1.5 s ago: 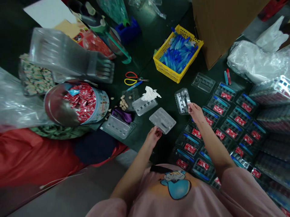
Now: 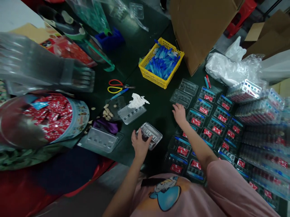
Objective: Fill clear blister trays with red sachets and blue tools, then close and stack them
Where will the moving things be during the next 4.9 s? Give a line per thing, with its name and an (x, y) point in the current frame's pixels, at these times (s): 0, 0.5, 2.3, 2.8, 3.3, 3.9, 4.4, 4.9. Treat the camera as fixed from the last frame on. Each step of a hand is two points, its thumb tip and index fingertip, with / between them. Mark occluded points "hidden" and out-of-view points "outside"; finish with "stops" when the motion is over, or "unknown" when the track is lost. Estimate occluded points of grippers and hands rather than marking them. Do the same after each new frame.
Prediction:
stack of clear blister trays: (150, 135) (152, 135) (150, 135) (150, 134) (151, 134) (154, 135) (151, 137) (149, 142)
clear blister tray: (181, 99) (170, 108) (183, 99) (165, 111) (181, 98) stops
left hand: (151, 136)/(141, 129) (151, 137)/(139, 130) (143, 136)/(134, 132) unknown
right hand: (172, 112)/(171, 107) (170, 108)/(166, 105) (170, 111)/(171, 105) (167, 116)/(168, 114) (187, 101)/(184, 99) (161, 133)/(159, 128) (152, 147)/(156, 126) (151, 148)/(154, 129)

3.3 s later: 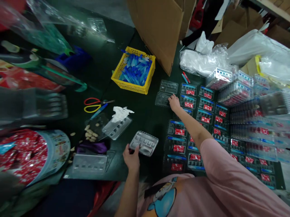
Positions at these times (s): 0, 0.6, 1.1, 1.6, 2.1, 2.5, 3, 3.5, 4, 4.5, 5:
stack of clear blister trays: (144, 143) (146, 143) (144, 146) (142, 151) (143, 150) (141, 151) (136, 162) (141, 161) (143, 169) (142, 174) (140, 177)
clear blister tray: hidden hidden hidden hidden hidden hidden (153, 122) (159, 117) stops
left hand: (137, 146)/(128, 144) (136, 147)/(132, 145) (140, 150)/(137, 145) (141, 151)/(144, 143) (142, 152)/(144, 144) (140, 152)/(142, 144) (134, 163)/(136, 158) (141, 160)/(140, 155) (142, 174)/(140, 158) (142, 178)/(138, 161) (137, 181)/(136, 167)
right hand: (171, 101)/(168, 100) (154, 139)/(150, 135) (146, 155)/(147, 134) (144, 156)/(145, 137) (147, 152)/(145, 138) (145, 152)/(142, 139) (156, 130)/(154, 118) (144, 161)/(142, 143) (144, 177)/(141, 157) (143, 181)/(140, 161) (143, 180)/(137, 167)

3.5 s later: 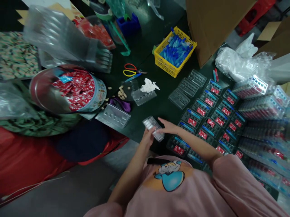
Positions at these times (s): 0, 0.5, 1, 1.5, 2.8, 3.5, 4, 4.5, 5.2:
stack of clear blister trays: (154, 128) (155, 135) (154, 138) (152, 139) (149, 141) (149, 143) (136, 149) (142, 151) (140, 156)
clear blister tray: hidden hidden hidden hidden hidden hidden (157, 126) (163, 123) (163, 123)
left hand: (155, 127)/(153, 124) (156, 137)/(155, 126) (154, 140)/(152, 127) (149, 141)/(150, 131) (149, 143)/(147, 130) (146, 145)/(145, 134) (132, 151)/(135, 146) (141, 152)/(139, 141) (135, 157)/(132, 147)
right hand: (157, 129)/(158, 116) (155, 140)/(154, 126) (154, 143)/(153, 129) (155, 142)/(150, 132) (149, 148)/(148, 134) (151, 147)/(147, 136) (157, 137)/(159, 123) (143, 153)/(146, 136) (139, 161)/(139, 146)

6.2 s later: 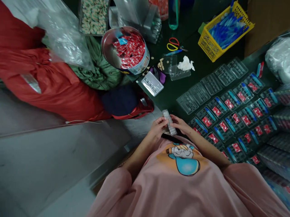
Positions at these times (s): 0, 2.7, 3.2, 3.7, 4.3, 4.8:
stack of clear blister trays: (169, 122) hidden (144, 96) (141, 100) (160, 91) (177, 76)
yellow basket of blue tools: (226, 30) (202, 10) (203, 5) stops
clear blister tray with card backing: (180, 72) (180, 72) (177, 71) (163, 54) (166, 56) (166, 56)
crumpled white tissue: (186, 64) (186, 64) (182, 64) (171, 47) (172, 43) (172, 43)
right hand: (170, 125)/(168, 115) (200, 27)/(205, 22) (181, 75)/(188, 62) (165, 61)/(173, 51) (161, 101)/(160, 88) (180, 80)/(178, 74)

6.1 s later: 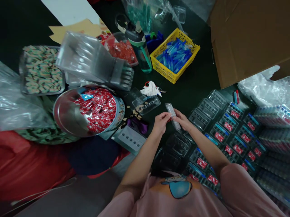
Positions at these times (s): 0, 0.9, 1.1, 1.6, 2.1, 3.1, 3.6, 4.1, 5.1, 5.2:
stack of clear blister trays: (173, 116) (174, 116) (174, 118) (176, 117) (213, 111) (225, 127) (215, 117) (208, 118) (204, 118) (204, 118)
clear blister tray: hidden hidden hidden hidden (171, 111) (199, 87) (204, 84) stops
left hand: (173, 114)/(171, 116) (172, 115)/(171, 117) (172, 116)/(172, 117) (174, 114)/(175, 117) (164, 108)/(162, 111) (195, 88)/(192, 86) (210, 103)/(209, 104) (214, 117)/(210, 118) (209, 116)/(205, 117) (209, 116)/(204, 118)
right hand: (173, 117)/(171, 109) (173, 118)/(172, 109) (174, 118)/(171, 111) (176, 117)/(172, 112) (223, 112)/(214, 108) (236, 129)/(226, 124) (221, 118)/(214, 114) (210, 119)/(205, 114) (205, 119)/(202, 113) (204, 119)/(201, 113)

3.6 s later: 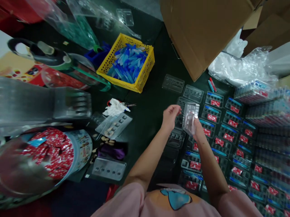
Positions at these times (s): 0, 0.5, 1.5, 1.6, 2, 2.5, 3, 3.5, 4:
stack of clear blister trays: (190, 118) (181, 122) (177, 124) (177, 124) (195, 116) (196, 119) (177, 128) (170, 133) (192, 120)
clear blister tray: hidden hidden hidden hidden (161, 105) (166, 97) stops
left hand: (179, 105)/(179, 107) (184, 122)/(183, 123) (178, 123)/(176, 124) (178, 122)/(176, 125) (154, 108)/(154, 113) (162, 104)/(161, 103) (179, 131)/(177, 130) (171, 134)/(170, 138) (145, 120)/(144, 124)
right hand: (195, 119)/(189, 114) (184, 122)/(181, 117) (179, 124)/(176, 118) (178, 125)/(175, 118) (203, 116)/(195, 114) (205, 119)/(197, 115) (179, 129)/(177, 120) (173, 134)/(170, 127) (203, 121)/(195, 117)

